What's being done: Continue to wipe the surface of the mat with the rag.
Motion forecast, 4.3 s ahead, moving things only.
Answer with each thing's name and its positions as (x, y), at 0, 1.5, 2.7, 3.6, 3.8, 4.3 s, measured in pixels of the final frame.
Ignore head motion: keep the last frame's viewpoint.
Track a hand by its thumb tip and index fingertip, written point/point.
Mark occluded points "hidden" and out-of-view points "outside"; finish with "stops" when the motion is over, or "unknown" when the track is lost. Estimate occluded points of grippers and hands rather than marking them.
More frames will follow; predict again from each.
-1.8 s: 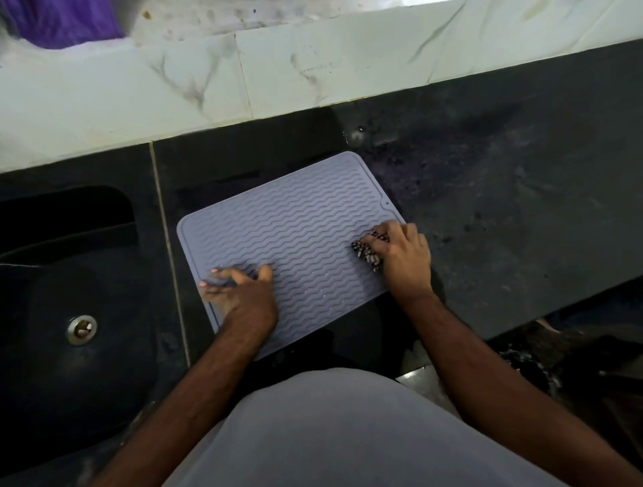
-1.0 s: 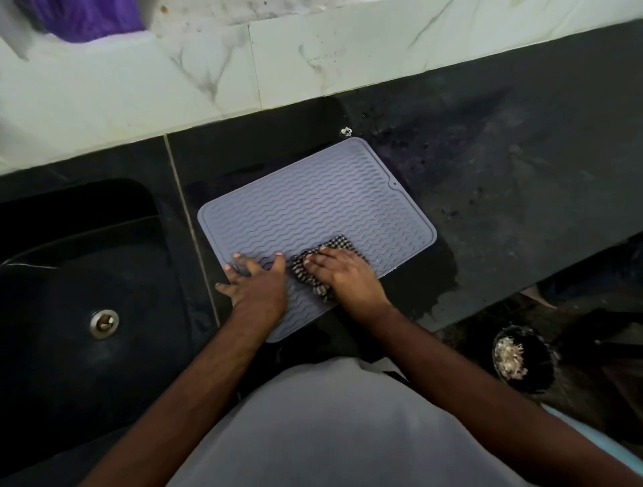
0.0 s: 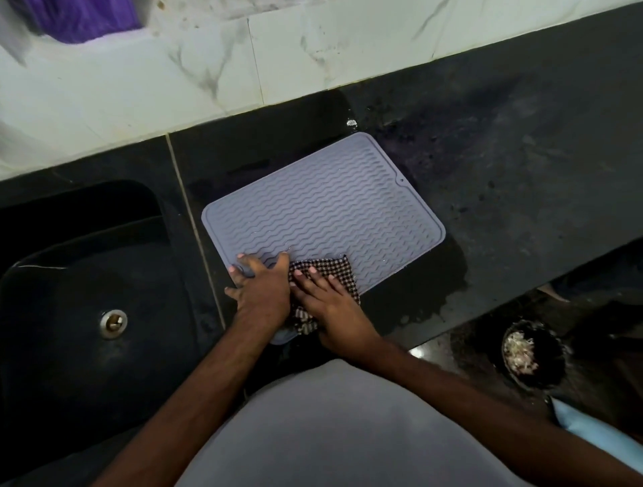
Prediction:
black and white checkered rag: (323, 288) (339, 278) (308, 278) (290, 296) (319, 271) (362, 241)
left hand: (279, 288)/(285, 250) (286, 316)/(282, 249) (285, 336)/(252, 271) (290, 334)/(250, 269) (287, 329)/(249, 267) (283, 332)/(244, 272)
right hand: (324, 325)/(294, 284) (345, 291)/(327, 290) (315, 302)/(303, 273) (285, 329)/(272, 298) (318, 289)/(302, 275) (359, 253)/(348, 245)

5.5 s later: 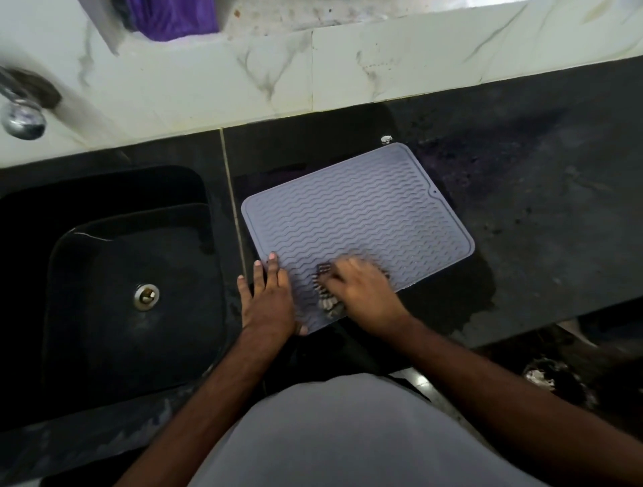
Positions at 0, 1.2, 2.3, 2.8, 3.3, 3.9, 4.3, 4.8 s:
black and white checkered rag: (337, 286) (464, 232) (395, 269) (461, 234) (331, 310) (409, 272) (457, 238) (405, 262)
left hand: (303, 330)/(276, 264) (297, 333)/(280, 262) (300, 335)/(276, 266) (299, 332)/(280, 263) (288, 298)/(278, 263) (300, 333)/(279, 264) (300, 308)/(286, 260) (306, 331)/(280, 263)
right hand: (335, 290)/(327, 279) (468, 245)/(459, 229) (390, 285)/(379, 278) (460, 246)/(449, 240) (322, 324)/(314, 321) (399, 286)/(391, 278) (457, 254)/(444, 247) (420, 268)/(400, 250)

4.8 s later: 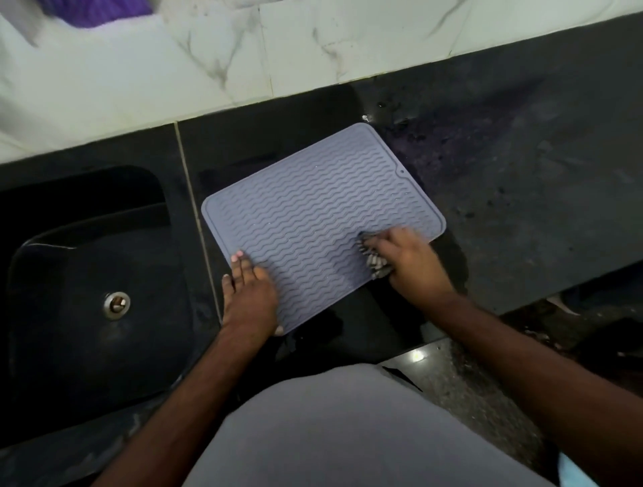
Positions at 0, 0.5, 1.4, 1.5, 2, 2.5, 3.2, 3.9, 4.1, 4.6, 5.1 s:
black and white checkered rag: (376, 254) (312, 317) (425, 223) (394, 213) (357, 238) (214, 200) (213, 201) (211, 207) (222, 213) (242, 267) (254, 293)
left hand: (279, 332)/(247, 264) (281, 330)/(252, 267) (277, 334)/(291, 240) (272, 333)/(291, 243) (236, 314)/(266, 246) (190, 284)/(179, 261) (196, 212)/(180, 184) (193, 196)/(183, 186) (195, 192)/(181, 188) (205, 190)/(208, 192) (245, 260)/(236, 242)
right hand: (391, 260)/(370, 242) (305, 334)/(292, 324) (435, 232)/(423, 209) (404, 221)/(389, 197) (345, 246)/(334, 215) (216, 197)/(199, 173) (225, 210)/(205, 192) (228, 214)/(201, 193) (224, 231)/(205, 218) (233, 287)/(218, 271) (249, 314)/(228, 295)

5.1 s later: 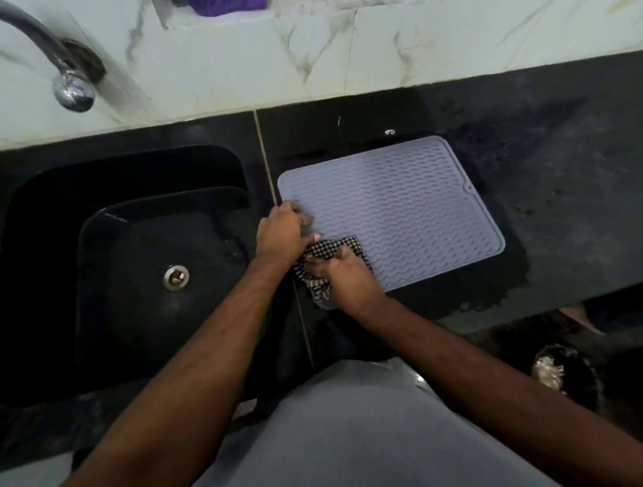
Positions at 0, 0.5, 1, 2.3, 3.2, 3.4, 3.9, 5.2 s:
black and white checkered rag: (328, 266) (364, 285) (343, 197) (398, 150) (458, 167) (468, 183) (495, 231) (373, 292)
left hand: (320, 236)/(310, 219) (334, 254)/(309, 219) (341, 233)/(302, 183) (343, 235)/(303, 184) (340, 237)/(303, 181) (341, 237)/(304, 180) (339, 238)/(304, 181) (344, 262)/(349, 244)
right hand: (323, 286)/(303, 267) (363, 283)/(348, 280) (350, 207)/(334, 188) (399, 148)/(391, 144) (465, 163)/(459, 160) (473, 173)/(469, 177) (501, 223)/(495, 220) (385, 301)/(384, 282)

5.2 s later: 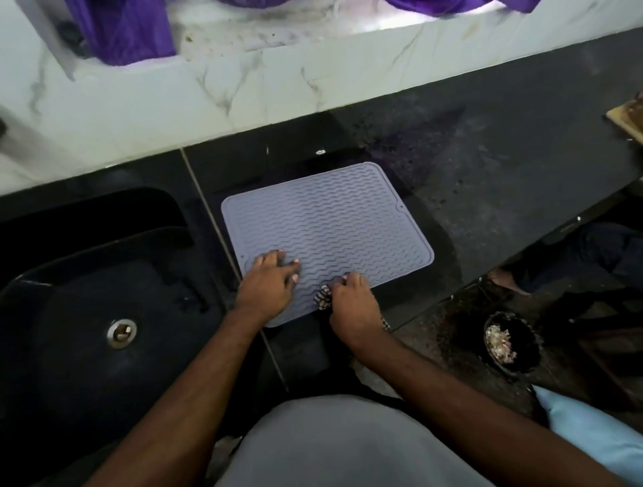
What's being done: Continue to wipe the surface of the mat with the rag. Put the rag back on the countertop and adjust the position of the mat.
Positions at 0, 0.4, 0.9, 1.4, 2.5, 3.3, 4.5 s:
black and white checkered rag: (329, 297) (342, 222) (261, 283) (218, 325) (239, 383) (252, 372) (277, 372)
left hand: (296, 275)/(297, 258) (271, 287)/(265, 258) (250, 302)/(238, 269) (190, 291)/(197, 299) (225, 344)/(214, 338) (232, 331)/(229, 327) (280, 211)/(266, 207)
right hand: (340, 303)/(337, 285) (343, 236)/(339, 211) (252, 296)/(250, 275) (216, 293)/(226, 278) (240, 375)/(245, 365) (259, 389)/(265, 351) (330, 216)/(332, 195)

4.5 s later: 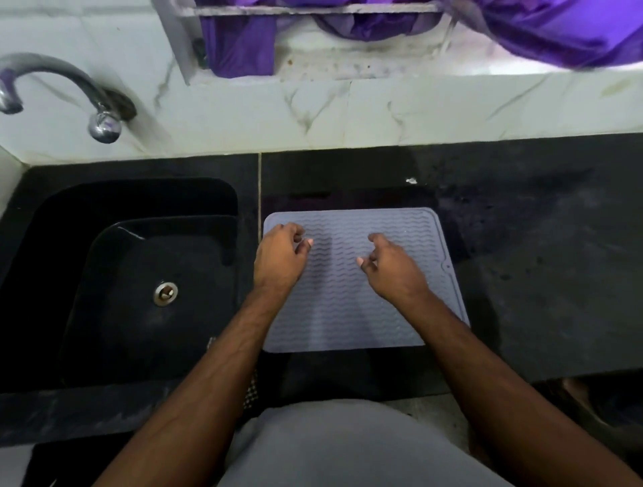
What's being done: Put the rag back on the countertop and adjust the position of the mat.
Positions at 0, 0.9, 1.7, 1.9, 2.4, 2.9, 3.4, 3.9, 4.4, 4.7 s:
gray ribbed silicone mat: (360, 278) (358, 287) (346, 217) (345, 207) (342, 205) (343, 209) (343, 209) (346, 207) (347, 203) (349, 202)
left hand: (309, 237)/(300, 229) (311, 211)/(311, 202) (298, 150)/(300, 155) (300, 138)/(298, 148) (297, 152)/(291, 147) (308, 171)/(293, 160) (311, 172)/(294, 159) (305, 173)/(286, 162) (293, 180)/(284, 166) (288, 188)/(278, 172)
right hand: (359, 256)/(371, 235) (351, 215)/(348, 211) (342, 156)/(340, 154) (341, 148)/(339, 147) (328, 155)/(326, 143) (323, 165)/(326, 155) (321, 167)/(326, 155) (322, 165)/(330, 156) (298, 176)/(298, 165) (300, 179)/(299, 166)

